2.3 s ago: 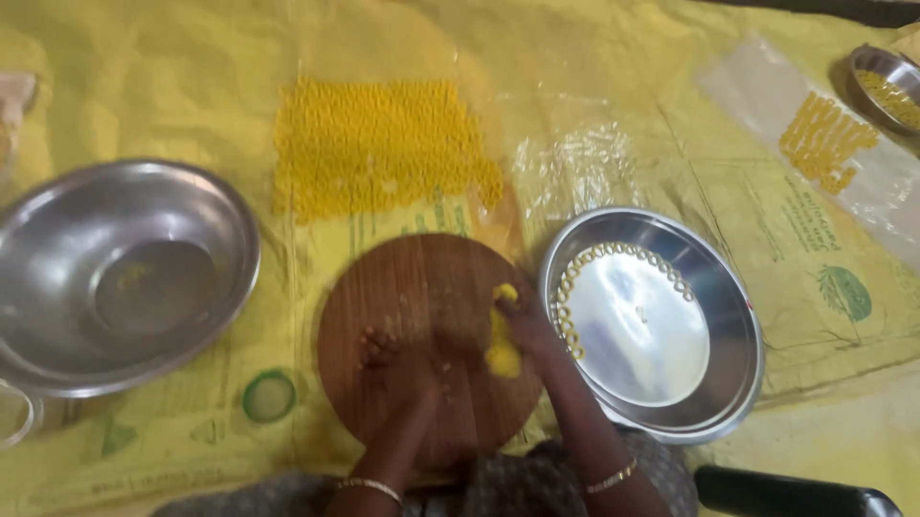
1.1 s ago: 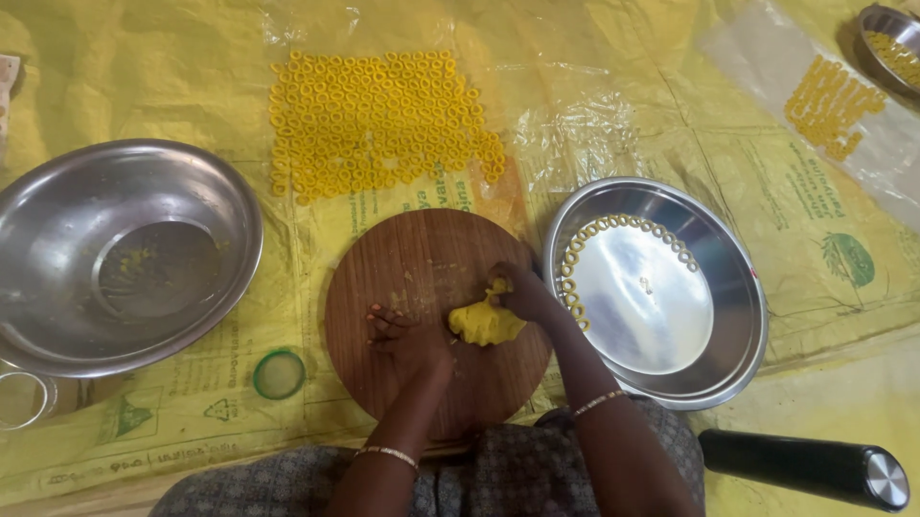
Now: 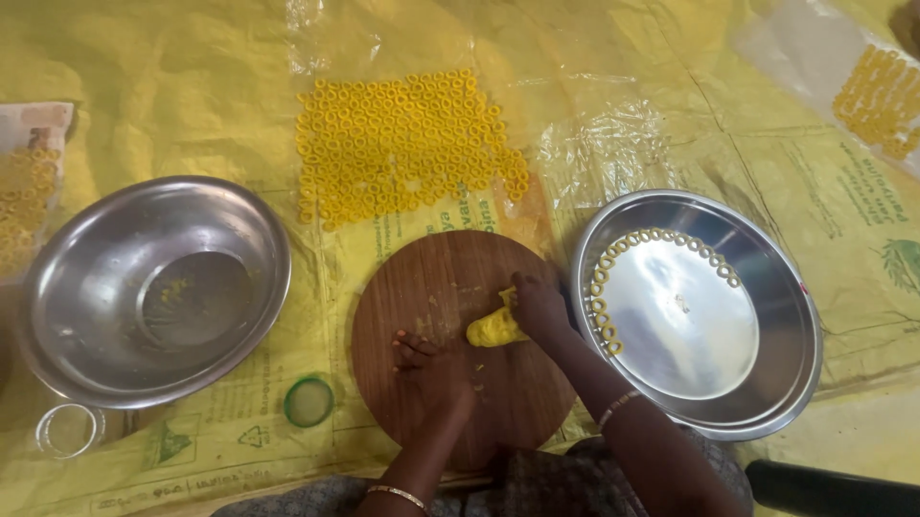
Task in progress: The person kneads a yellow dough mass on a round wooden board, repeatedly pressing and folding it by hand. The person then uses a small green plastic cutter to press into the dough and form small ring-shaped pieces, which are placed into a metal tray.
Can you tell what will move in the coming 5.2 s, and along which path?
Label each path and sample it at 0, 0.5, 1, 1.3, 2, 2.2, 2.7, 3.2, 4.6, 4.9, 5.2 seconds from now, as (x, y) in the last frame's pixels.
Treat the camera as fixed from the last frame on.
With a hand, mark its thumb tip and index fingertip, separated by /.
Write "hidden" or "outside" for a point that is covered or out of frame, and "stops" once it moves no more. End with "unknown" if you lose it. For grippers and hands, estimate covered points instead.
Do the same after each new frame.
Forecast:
yellow dough lump: (496, 327) (502, 344) (499, 362) (494, 367) (493, 361) (492, 354) (486, 352) (479, 347) (477, 343) (473, 330) (453, 301)
right hand: (514, 304)/(515, 282) (517, 341)/(526, 309) (518, 350)/(512, 330) (499, 349)/(485, 327) (512, 372)/(491, 318) (505, 349)/(491, 313) (495, 339)/(489, 311) (487, 340)/(478, 310) (481, 372)/(468, 337) (470, 357)/(459, 329) (457, 289)/(453, 275)

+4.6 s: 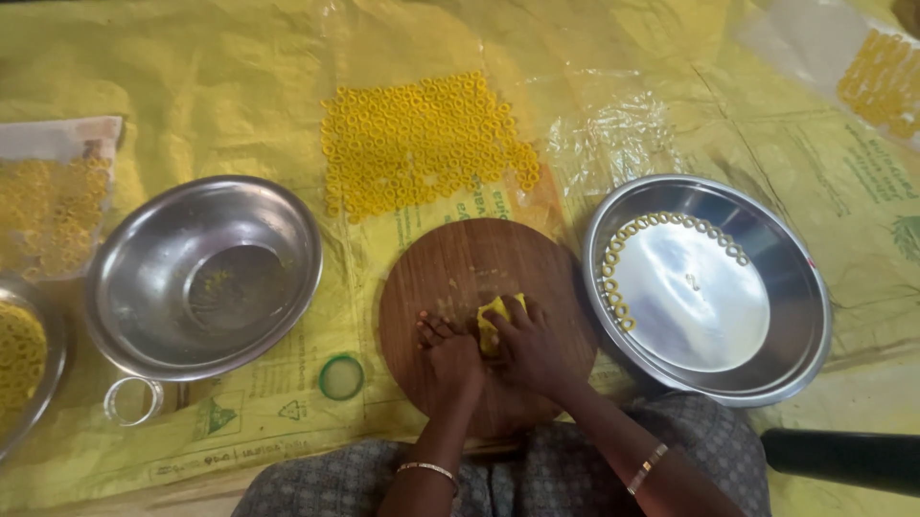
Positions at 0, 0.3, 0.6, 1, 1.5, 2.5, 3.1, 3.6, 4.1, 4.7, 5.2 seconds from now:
yellow dough lump: (497, 319) (493, 308) (472, 285) (502, 324) (530, 346) (505, 332) (502, 333) (487, 325) (488, 325) (486, 322) (515, 301)
left hand: (471, 361)/(439, 318) (487, 345)/(445, 321) (482, 357)/(444, 320) (469, 352)/(450, 326) (475, 352)/(444, 322) (481, 360)/(452, 333) (480, 349)/(450, 328) (488, 354)/(446, 323) (477, 357)/(450, 330) (472, 343)/(447, 317) (468, 347)/(452, 329)
right hand: (502, 346)/(489, 313) (491, 333)/(480, 307) (476, 274)/(471, 261) (511, 353)/(495, 324) (532, 323)/(537, 299) (500, 309)/(494, 293) (495, 344)/(505, 298) (483, 304)/(482, 278) (493, 358)/(494, 307) (496, 321)/(496, 295) (546, 364)/(516, 333)

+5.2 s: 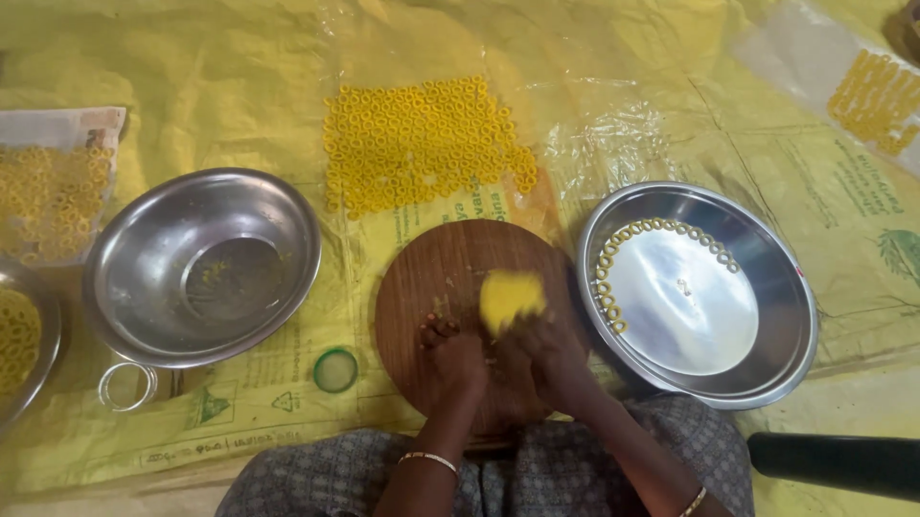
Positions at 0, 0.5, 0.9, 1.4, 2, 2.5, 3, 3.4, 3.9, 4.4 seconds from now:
yellow dough lump: (510, 299) (502, 349) (502, 350) (497, 341) (483, 335) (486, 338) (482, 326) (555, 258) (521, 330) (519, 330)
left hand: (463, 344)/(448, 326) (470, 362)/(454, 335) (469, 338)/(442, 321) (474, 342)/(453, 328) (470, 338)/(445, 324) (465, 358)/(455, 335) (458, 357)/(455, 342) (453, 360)/(447, 330) (468, 370)/(452, 328) (478, 354)/(455, 329)
right hand: (539, 361)/(510, 330) (531, 336)/(527, 317) (499, 336)/(501, 319) (503, 333)/(499, 300) (482, 329)/(480, 293) (497, 365)/(495, 317) (485, 327)/(489, 297) (567, 302)/(574, 260) (531, 323)/(542, 308) (512, 316)/(518, 292)

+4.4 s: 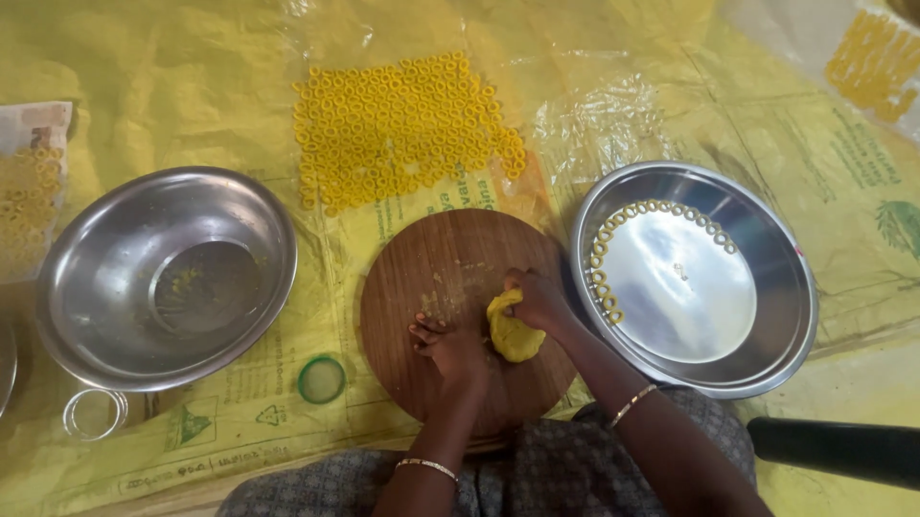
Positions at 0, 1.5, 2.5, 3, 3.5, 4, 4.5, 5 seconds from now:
yellow dough lump: (513, 327) (500, 324) (491, 311) (528, 344) (506, 334) (501, 329) (494, 317) (488, 321)
right hand: (505, 313)/(510, 288) (504, 318)/(493, 285) (497, 335)/(487, 298) (529, 349)/(538, 309) (509, 348)/(508, 297) (499, 320)/(496, 291) (493, 293)/(493, 281) (483, 331)/(490, 290)

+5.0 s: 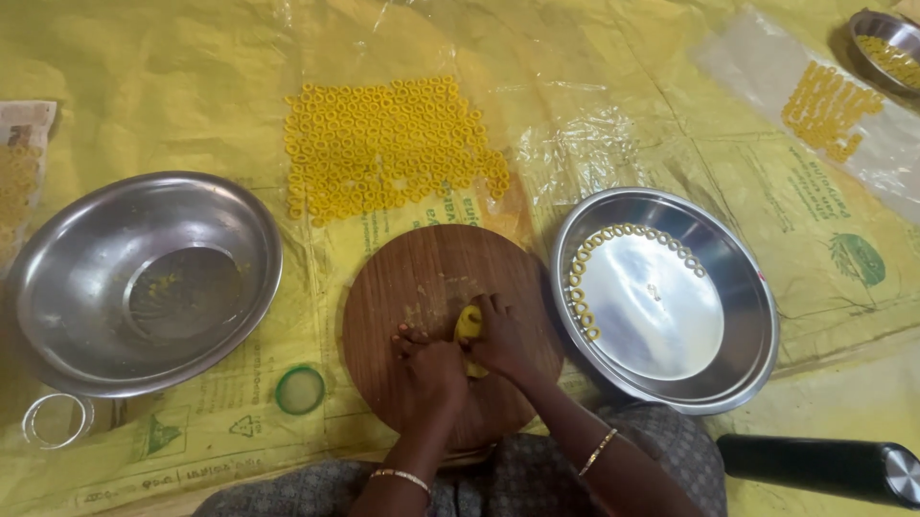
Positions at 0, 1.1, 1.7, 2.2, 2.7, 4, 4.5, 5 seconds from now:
yellow dough lump: (470, 336) (458, 323) (469, 330) (500, 362) (477, 348) (470, 264) (494, 341) (496, 361)
left hand: (455, 373)/(432, 346) (444, 356)/(426, 344) (435, 357)/(428, 343) (432, 365)/(424, 335) (433, 370)/(428, 351) (449, 371)/(430, 349) (433, 373)/(416, 353) (305, 375)/(298, 353)
right hand: (464, 346)/(472, 305) (461, 341)/(465, 302) (478, 364)/(470, 325) (518, 381)/(515, 353) (471, 366)/(475, 320) (465, 226)/(481, 199) (490, 396)/(474, 362) (522, 345)/(544, 359)

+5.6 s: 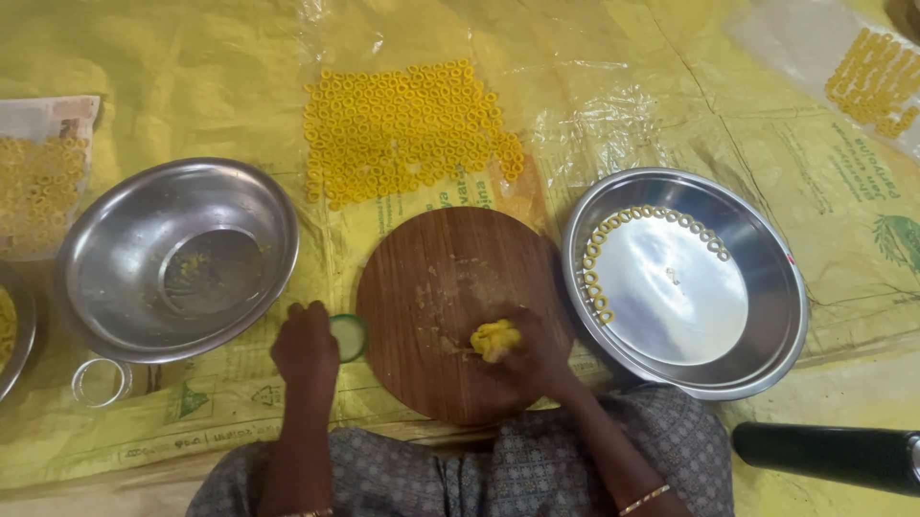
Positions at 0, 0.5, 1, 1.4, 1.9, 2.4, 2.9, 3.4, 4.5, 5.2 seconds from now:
yellow dough lump: (494, 340) (433, 328) (428, 317) stops
small green plastic lid: (344, 337) (400, 282) (420, 276) (432, 277) (436, 279) (426, 266) (437, 263) (457, 279) (459, 275) (467, 276)
left hand: (322, 333)/(320, 328) (382, 281)/(379, 274) (403, 272)/(401, 270) (416, 274)/(415, 273) (418, 277)/(420, 272) (424, 264)/(410, 252) (437, 276)/(436, 258) (452, 295)/(458, 270) (460, 280)/(458, 263) (468, 280)/(466, 263)
right hand: (502, 347)/(503, 314) (422, 385)/(428, 319) (480, 254)/(473, 230) (492, 247)/(484, 262) (489, 262)/(485, 256) (474, 270)/(449, 265) (469, 284)/(446, 278) (490, 280)/(453, 285) (503, 257)/(463, 242) (504, 259)/(465, 245)

